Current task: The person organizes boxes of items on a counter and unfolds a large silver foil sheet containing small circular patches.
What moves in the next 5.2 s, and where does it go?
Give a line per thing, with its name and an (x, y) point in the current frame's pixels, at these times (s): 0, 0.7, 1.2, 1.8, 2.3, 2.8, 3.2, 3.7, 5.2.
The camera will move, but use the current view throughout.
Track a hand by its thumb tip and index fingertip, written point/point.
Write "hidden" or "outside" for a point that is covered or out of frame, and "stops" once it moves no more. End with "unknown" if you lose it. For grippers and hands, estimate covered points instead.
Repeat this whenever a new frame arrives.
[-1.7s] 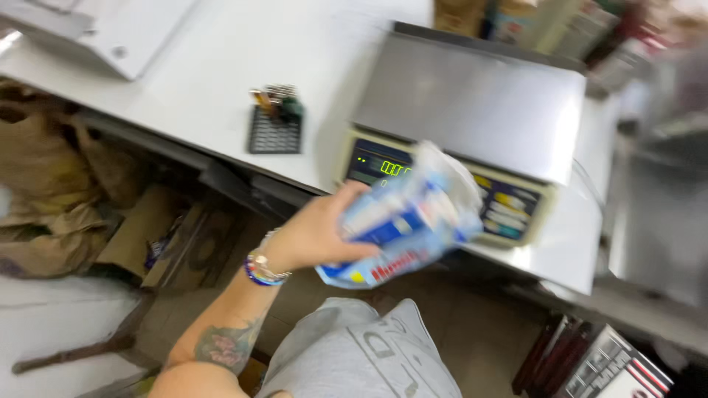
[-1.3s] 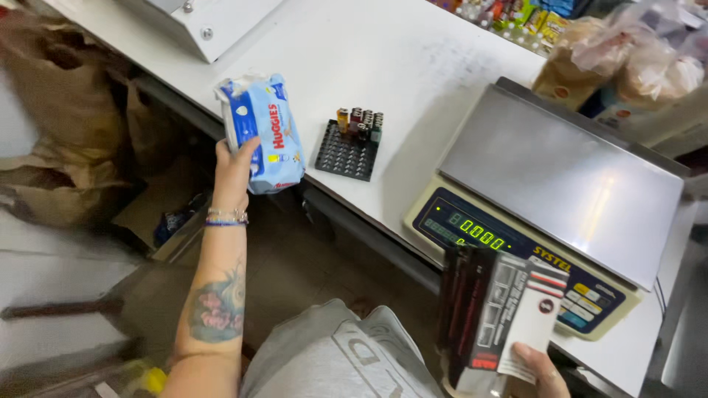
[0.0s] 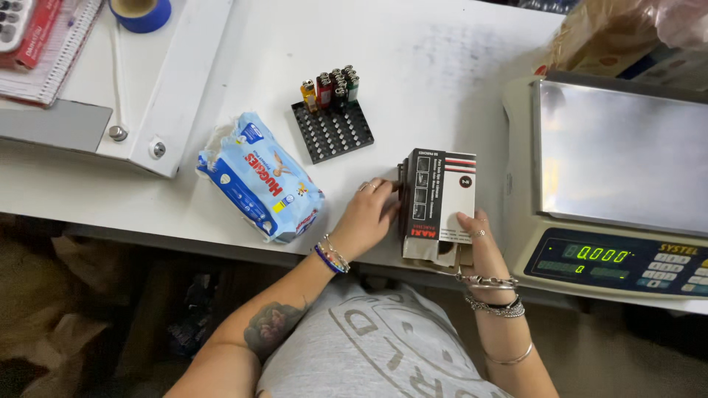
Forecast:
closed black and white MAXI box: (402, 199) (420, 181) (401, 197) (401, 197) (401, 197) (411, 175) (443, 111) stops
slim open black and white MAXI box: (407, 199) (455, 169) (454, 159) (420, 161) (468, 210) (591, 253) (500, 259) (487, 256) (509, 67)
large open black and white MAXI box: (440, 201) (493, 165) (492, 165) (495, 164) (489, 154) (489, 154) (489, 154) (477, 174) (450, 171)
silver foil sheet with round black patches: hidden (480, 204) (461, 198) (463, 192) (459, 188) (454, 183) (453, 179) (440, 197) (408, 184)
left hand: (401, 204)/(400, 192) (431, 225)/(412, 168) (446, 166)/(447, 144) (395, 145)/(393, 136) (437, 177)/(447, 162) (429, 230)/(432, 183) (450, 192)/(451, 170) (432, 173)/(439, 172) (386, 166)/(387, 164)
right hand: (463, 210)/(465, 207) (519, 183)/(502, 196) (500, 183)/(486, 190) (498, 195)/(475, 213) (522, 211)/(466, 181) (632, 285)/(619, 208) (534, 266)/(523, 215) (526, 247)/(494, 224) (510, 188)/(463, 172)

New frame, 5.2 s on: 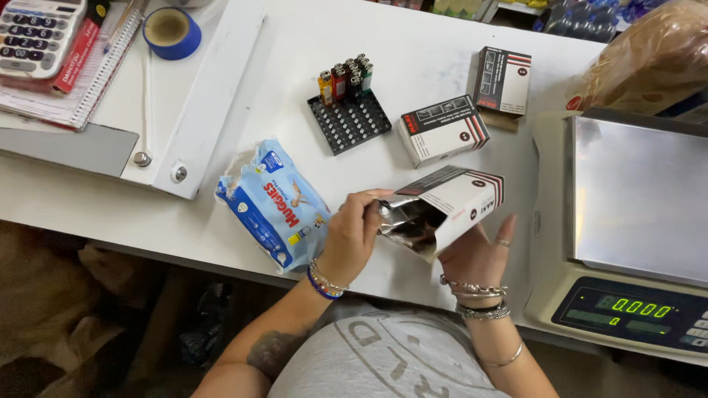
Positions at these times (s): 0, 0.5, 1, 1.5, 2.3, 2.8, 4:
blue Huggies wipes pack: (274, 205) (274, 205) (274, 205) (252, 188) (242, 156) stops
large open black and white MAXI box: (448, 207) (504, 213) (520, 201) (482, 171) (448, 133) stops
silver foil sheet with round black patches: (404, 221) (421, 259) (382, 231) (379, 228) (390, 221) (370, 240) (344, 245)
left hand: (379, 203)/(381, 201) (373, 238)/(377, 235) (328, 242)/(333, 223) (287, 229)/(275, 210) (319, 237)/(316, 236) (309, 260)/(313, 263) (286, 273)/(305, 270)
right hand: (511, 215)/(460, 194) (532, 206)/(505, 184) (564, 200)/(542, 164) (529, 158)/(499, 141) (476, 240)/(475, 250) (434, 277)/(442, 243) (404, 267)/(432, 241)

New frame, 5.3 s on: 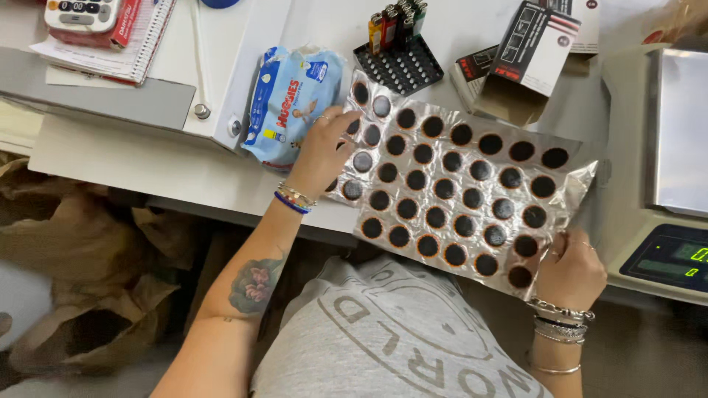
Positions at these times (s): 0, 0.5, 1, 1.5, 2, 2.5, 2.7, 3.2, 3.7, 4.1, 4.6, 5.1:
silver foil sheet with round black patches: (456, 186) (455, 185) (447, 184) (446, 186) (444, 198) (445, 196) (443, 193) (439, 200) (442, 196) (453, 192) (474, 198) (473, 196)
left hand: (347, 144)/(362, 116) (349, 261)/(344, 248) (365, 286)/(360, 237) (369, 238)/(372, 241) (372, 236)/(362, 238) (375, 216)/(373, 199) (356, 208)/(360, 187) (312, 232)/(315, 216) (331, 217)/(321, 222) (348, 220)/(346, 221) (424, 238)/(410, 233) (406, 227)/(417, 212)
right hand: (566, 237)/(565, 240) (556, 242)/(561, 226) (486, 278)/(497, 242) (559, 285)/(547, 281) (574, 287)/(580, 284) (560, 267)/(585, 265) (562, 265)/(574, 272) (483, 272)/(474, 258) (437, 267)/(419, 253) (413, 242)/(388, 228) (413, 252)/(409, 247) (418, 249)/(410, 244)

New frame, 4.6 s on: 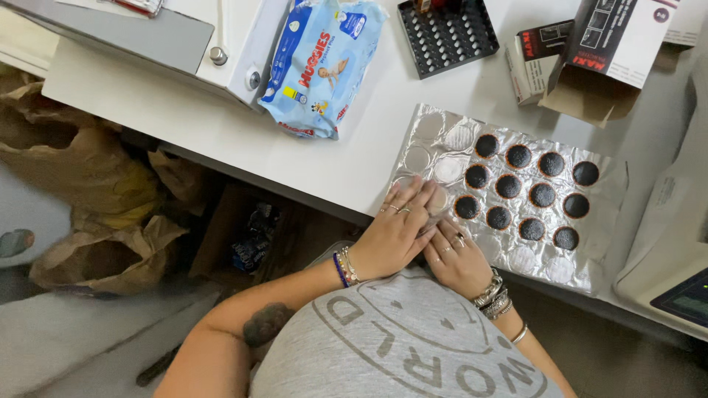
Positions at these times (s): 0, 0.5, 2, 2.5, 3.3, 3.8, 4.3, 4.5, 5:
silver foil sheet with round black patches: (503, 197) (504, 196) (474, 199) (467, 199) (473, 187) (469, 190) (473, 189) (470, 189) (463, 199)
left hand: (439, 231)/(425, 223) (422, 216)/(437, 202) (362, 221)/(401, 193) (374, 203)/(381, 205) (386, 221)/(428, 178) (394, 189)/(419, 177) (414, 195)/(441, 165) (399, 207)/(438, 183) (398, 185)/(396, 186)
right hand: (424, 243)/(421, 236) (431, 242)/(423, 235) (459, 268)/(458, 259) (467, 291)/(476, 285) (480, 269)/(503, 240) (499, 256)/(497, 242) (435, 277)/(501, 237) (445, 269)/(512, 243) (436, 260)/(447, 245)

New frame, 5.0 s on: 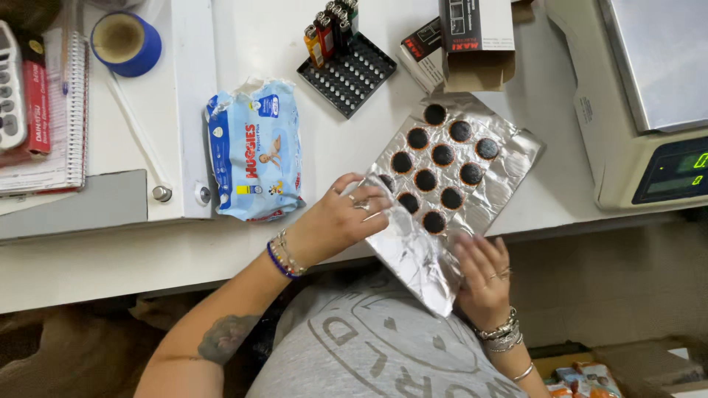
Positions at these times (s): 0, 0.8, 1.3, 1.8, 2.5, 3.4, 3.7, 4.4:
silver foil sheet with round black patches: (445, 199) (452, 192) (455, 183) (450, 181) (449, 174) (457, 192) (450, 195) (436, 190)
left hand: (384, 217)/(384, 220) (415, 201)/(392, 147) (414, 225)/(424, 182) (312, 248)/(312, 216) (406, 157)/(395, 127) (357, 197)/(351, 166) (340, 199)/(331, 190) (338, 203)/(353, 205)
right hand: (452, 263)/(454, 245) (386, 259)/(410, 226) (449, 244)/(439, 214) (466, 243)/(466, 205) (454, 248)/(444, 217) (459, 212)/(461, 168) (460, 209)/(452, 165) (394, 275)/(395, 259)

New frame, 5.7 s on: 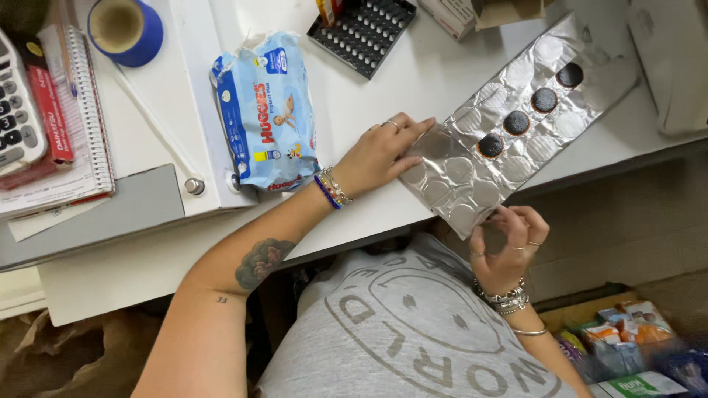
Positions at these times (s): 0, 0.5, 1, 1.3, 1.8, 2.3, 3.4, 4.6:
silver foil sheet with round black patches: (514, 127) (532, 128) (547, 128) (548, 127) (517, 117) (509, 140) (524, 110) (552, 60)
left hand: (422, 160)/(435, 121) (425, 212)/(456, 161) (446, 185)/(480, 157) (462, 157)/(484, 150) (455, 140)/(463, 118) (436, 161)/(464, 144) (491, 109)/(470, 95) outside
right hand: (479, 224)/(505, 207) (501, 208)/(499, 191) (525, 193)/(524, 193) (550, 190)/(549, 196) (555, 189)/(564, 172) (541, 197)/(538, 170) (543, 147)/(566, 130) (550, 93)/(609, 39)

